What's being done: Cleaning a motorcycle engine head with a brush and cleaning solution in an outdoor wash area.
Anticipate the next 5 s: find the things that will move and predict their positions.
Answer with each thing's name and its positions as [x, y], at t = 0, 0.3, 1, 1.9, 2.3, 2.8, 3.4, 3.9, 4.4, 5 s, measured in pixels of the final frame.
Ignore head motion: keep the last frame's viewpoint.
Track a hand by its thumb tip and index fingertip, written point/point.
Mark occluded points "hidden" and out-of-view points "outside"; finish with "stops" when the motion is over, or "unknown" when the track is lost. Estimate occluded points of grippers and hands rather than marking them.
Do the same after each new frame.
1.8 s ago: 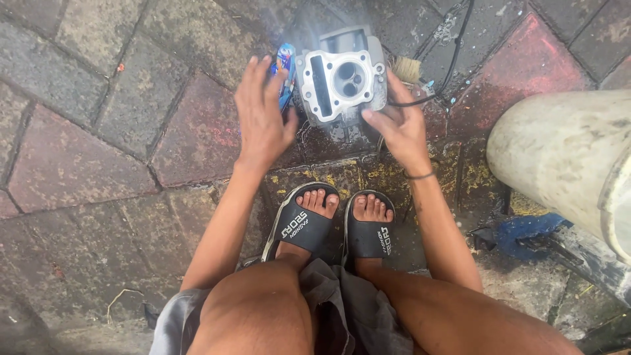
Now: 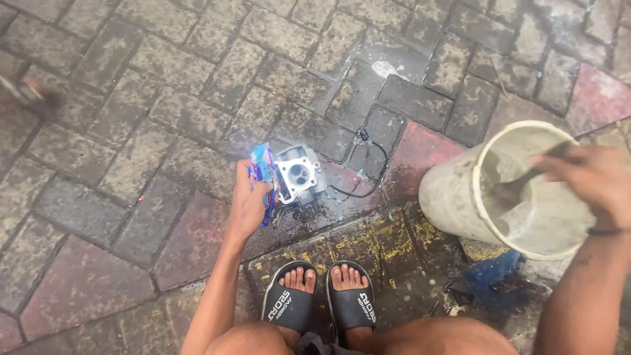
metal engine cylinder head with cable: [299, 176] [299, 176] [299, 176] [299, 176] [299, 176] [299, 176] [299, 176] [289, 163] stops
blue soap packet: [263, 177] [281, 176] [298, 176] [302, 168] [305, 173] [270, 191] [239, 178] [231, 203] stops
wooden-handled paintbrush: [527, 177] [515, 168] [476, 140] [396, 118] [366, 130] [357, 143] [375, 149] [355, 166] [339, 160] [338, 174]
left hand: [267, 185]/[264, 172] [283, 186]/[284, 169] [304, 188]/[299, 173] [309, 177]/[297, 163] [312, 180]/[300, 168] [285, 174]/[287, 158] [244, 189]/[224, 165] [279, 150]/[277, 141] [278, 151]/[277, 144] [278, 151]/[282, 146]
right hand: [534, 157]/[536, 163] [464, 175]/[457, 175] [439, 148]/[442, 132] [381, 120]/[372, 110] [349, 135]/[348, 125] [337, 146]/[338, 139] [357, 149]/[357, 143] [335, 169]/[332, 156] [318, 159]/[312, 151] [319, 172]/[315, 161]

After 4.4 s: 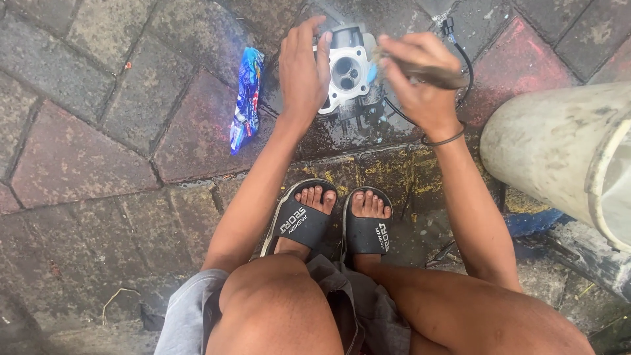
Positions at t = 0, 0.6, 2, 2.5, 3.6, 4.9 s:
metal engine cylinder head with cable: [344, 70] [347, 71] [343, 70] [344, 74] [334, 68] [331, 78]
wooden-handled paintbrush: [416, 71] [408, 95] [411, 107] [412, 115] [335, 110] [338, 140]
left hand: [323, 37]/[322, 22] [322, 37]/[328, 28] [322, 36]/[325, 29] [316, 46]/[321, 36] [292, 51]/[297, 33] [279, 44]/[289, 35]
right hand: [381, 62]/[379, 48] [378, 83]/[379, 66] [381, 99]/[377, 83] [389, 102]/[374, 94] [314, 97]/[304, 93] [316, 126]/[342, 147]

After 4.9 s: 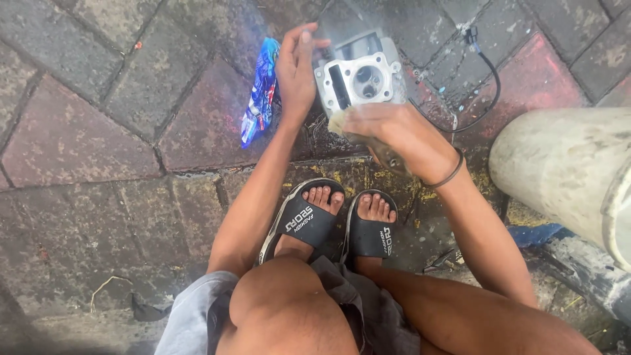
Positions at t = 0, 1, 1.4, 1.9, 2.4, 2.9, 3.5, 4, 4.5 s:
wooden-handled paintbrush: [367, 141] [367, 119] [386, 116] [390, 120] [395, 117] [392, 127] [396, 122] [384, 105] [390, 57]
left hand: [310, 35]/[319, 27] [354, 13]/[366, 10] [372, 14]/outside unknown
right hand: [345, 125]/[370, 148] [334, 111]/[327, 104] [351, 117]/[347, 105] [345, 121]/[341, 109] [354, 123]/[348, 109] [355, 126]/[349, 107] [361, 103]/[362, 83] [357, 106]/[347, 100] [364, 67]/[354, 54]

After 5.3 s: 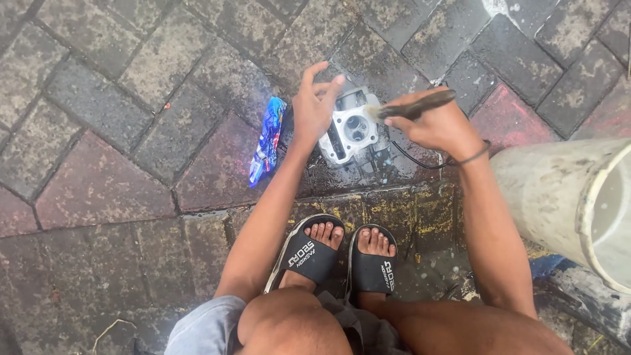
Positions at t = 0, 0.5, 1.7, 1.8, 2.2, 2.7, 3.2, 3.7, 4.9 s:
wooden-handled paintbrush: [409, 107] [411, 125] [355, 140] [364, 124] [393, 124] [417, 167] [418, 166] [374, 163] [427, 158]
left hand: [342, 77]/[327, 63] [356, 92]/[349, 88] [328, 74]/[340, 80] [336, 76]/[344, 82] [343, 81]/[344, 89] [345, 80]/[344, 87] [349, 79]/[349, 90] [346, 81]/[344, 88] [373, 97]/[355, 90]
right hand: [387, 121]/[383, 114] [375, 129]/[371, 123] [360, 135]/[356, 147] [345, 129]/[340, 117] [376, 135]/[371, 134] [402, 173]/[401, 173] [384, 165]/[377, 157] [361, 171]/[351, 163] [396, 149]/[389, 143]

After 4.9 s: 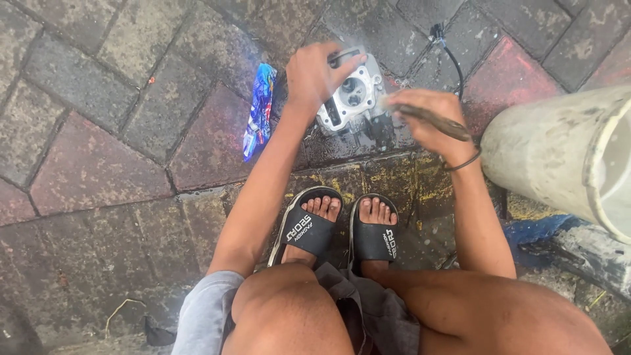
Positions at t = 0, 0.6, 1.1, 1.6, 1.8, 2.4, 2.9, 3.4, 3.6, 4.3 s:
metal engine cylinder head with cable: [352, 91] [349, 91] [347, 86] [339, 96] [338, 88] [341, 88] [347, 83] [338, 86] [341, 85] [343, 91]
wooden-handled paintbrush: [426, 116] [362, 143] [378, 126] [367, 84] [351, 99] [341, 86] [318, 89] [350, 89] [340, 98] [385, 77]
left hand: [367, 54]/[349, 49] [352, 47]/[346, 51] [323, 32]/[336, 56] [290, 37]/[299, 21] [289, 35]/[301, 24] [302, 34]/[321, 30] [307, 34]/[315, 27] [304, 34]/[315, 27] stops
right hand: [393, 109]/[386, 103] [342, 133]/[337, 129] [353, 122]/[346, 108] [332, 85]/[327, 79] [336, 94]/[328, 107] [318, 86]/[316, 73] [323, 99]/[335, 103] [328, 109]/[321, 104] [329, 98]/[331, 111] [369, 77]/[361, 61]

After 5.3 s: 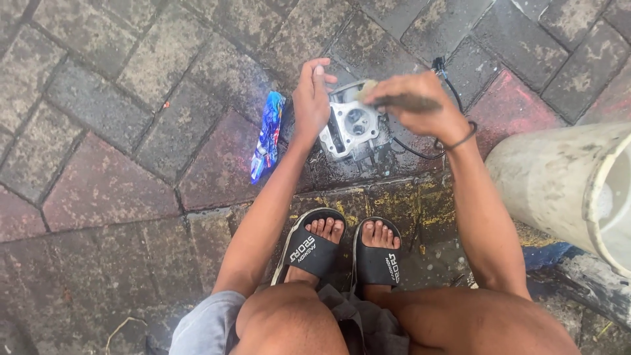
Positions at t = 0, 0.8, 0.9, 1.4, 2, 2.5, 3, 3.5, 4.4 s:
metal engine cylinder head with cable: [351, 120] [356, 119] [354, 119] [362, 128] [354, 113] [351, 101] [377, 134] [375, 127] [377, 128]
blue soap packet: [267, 136] [267, 136] [267, 136] [267, 136] [267, 136] [267, 136] [267, 136] [267, 136] [272, 115]
wooden-handled paintbrush: [397, 100] [429, 131] [433, 110] [428, 115] [398, 172] [403, 156] [416, 113] [412, 109] [509, 132]
left hand: [318, 69]/[329, 63] [318, 68]/[330, 61] [319, 68]/[330, 63] [367, 111]/[363, 84] [349, 156]/[369, 151] [368, 142]/[378, 140] [377, 128]/[379, 120] [371, 122]/[371, 114] [272, 134]/[249, 108]
right hand: [374, 99]/[363, 101] [399, 140]/[388, 133] [399, 114]/[388, 113] [406, 122]/[396, 113] [380, 156]/[372, 157] [380, 144]/[374, 157] [402, 116]/[398, 136] [393, 110]/[392, 130] [545, 104]/[483, 117]

